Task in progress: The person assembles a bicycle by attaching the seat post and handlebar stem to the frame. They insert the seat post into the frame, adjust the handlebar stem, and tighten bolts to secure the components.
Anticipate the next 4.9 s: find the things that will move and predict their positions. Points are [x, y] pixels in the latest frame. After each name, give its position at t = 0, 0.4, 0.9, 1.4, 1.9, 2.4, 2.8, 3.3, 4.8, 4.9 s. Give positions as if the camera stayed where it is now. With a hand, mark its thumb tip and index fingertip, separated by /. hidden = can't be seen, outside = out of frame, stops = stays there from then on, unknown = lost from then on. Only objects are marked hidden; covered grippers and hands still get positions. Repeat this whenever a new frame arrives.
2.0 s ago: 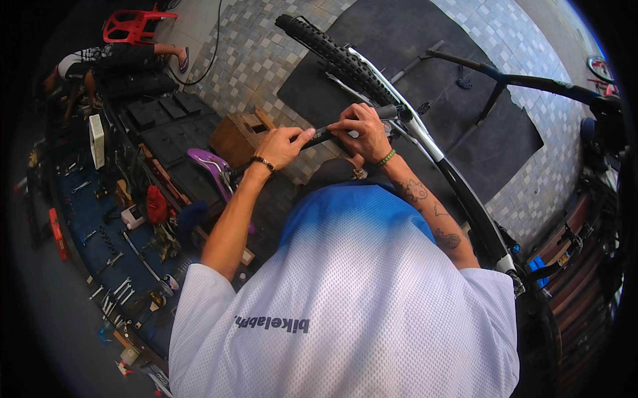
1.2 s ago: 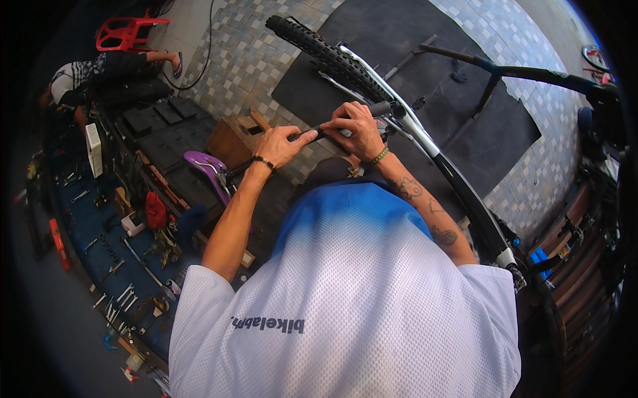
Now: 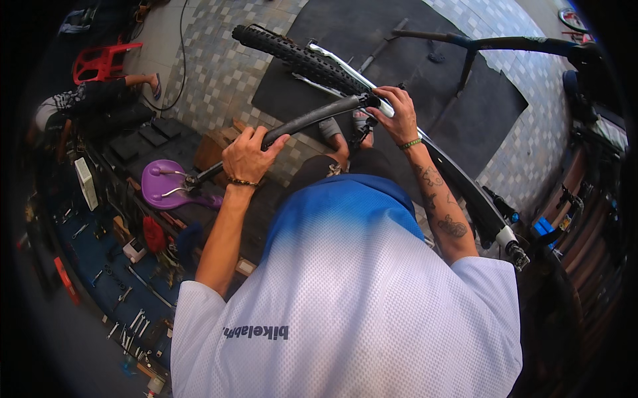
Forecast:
black seat post with purple saddle: [257, 143] [251, 147] [252, 157] [250, 162] [255, 161] stops
left hand: [286, 138]/[263, 138] [287, 137]/[263, 138] [280, 150]/[279, 128] [279, 160]/[278, 141] [289, 153]/[285, 141] [281, 133]/[286, 128] [285, 129]/[288, 129] [287, 129]/[288, 126] [284, 138]/[287, 138] [286, 137]/[288, 138]
right hand: [370, 111]/[375, 89] [333, 127]/[326, 108] [321, 123]/[311, 119] [320, 130]/[310, 127] [317, 131]/[312, 128] [316, 132]/[312, 126] [316, 131]/[312, 126] [313, 129]/[311, 125] [333, 125]/[324, 120] [332, 125]/[324, 121]

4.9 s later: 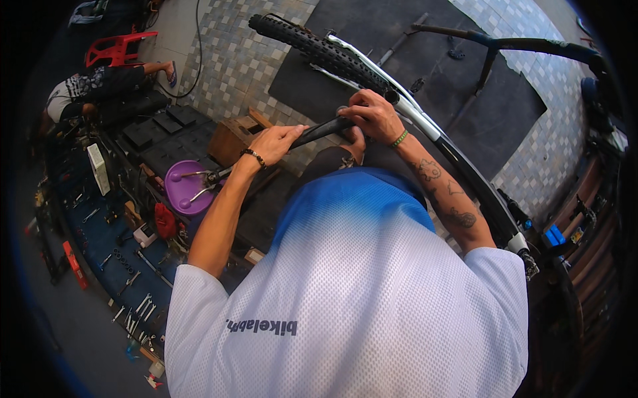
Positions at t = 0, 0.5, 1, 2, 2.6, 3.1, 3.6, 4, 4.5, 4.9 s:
black seat post with purple saddle: [273, 149] [275, 147] [272, 143] [267, 139] [267, 142] [269, 145] [270, 145] [269, 142] [264, 138] [262, 131]
left hand: [302, 128]/[304, 129] [306, 130]/[301, 131] [299, 126]/[295, 130] [292, 119]/[289, 132] [293, 124]/[289, 139] [298, 126]/[290, 142] [297, 127]/[289, 143] [295, 126]/[288, 140] [294, 122]/[286, 132] [290, 117]/[278, 133]
right hand: [349, 118]/[341, 114] [348, 118]/[342, 114] [362, 111]/[355, 104] [368, 105]/[367, 101] [369, 104]/[368, 98] [370, 106]/[369, 101] [370, 105]/[369, 100] [372, 104]/[368, 99] [379, 102]/[375, 96] [377, 100]/[374, 96]

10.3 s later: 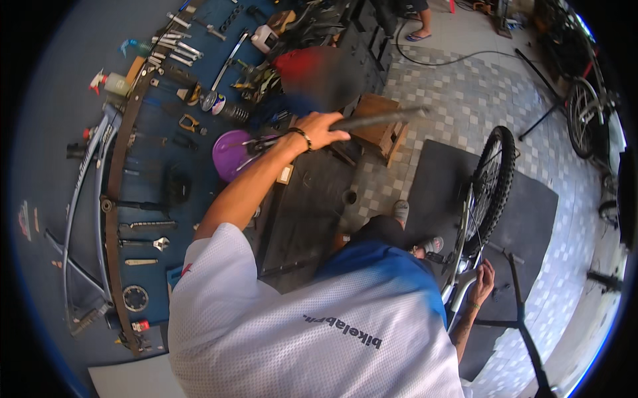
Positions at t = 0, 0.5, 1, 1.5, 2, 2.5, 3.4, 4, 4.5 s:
black seat post with purple saddle: [317, 128] [257, 103] [279, 91] [261, 100] stops
dark-handled cable cutters: hidden hidden hidden [254, 160] [273, 167] [244, 182] [230, 205] [425, 198] [451, 195]
left hand: [348, 139]/[342, 125] [264, 95]/[258, 85] [281, 82]/[280, 75] [272, 91]/[268, 88] [270, 162]/[259, 171] [242, 176]/[236, 183] [237, 197]/[223, 198] [425, 212]/[435, 186] [453, 208]/[459, 192]
right hand: [480, 266]/[480, 263] [491, 265]/[490, 264] [497, 274]/[499, 274] [491, 246]/[493, 249] [496, 243]/[498, 246] [499, 258]/[500, 260] [490, 261]/[487, 261] [477, 257]/[477, 256] [476, 255]/[477, 255]

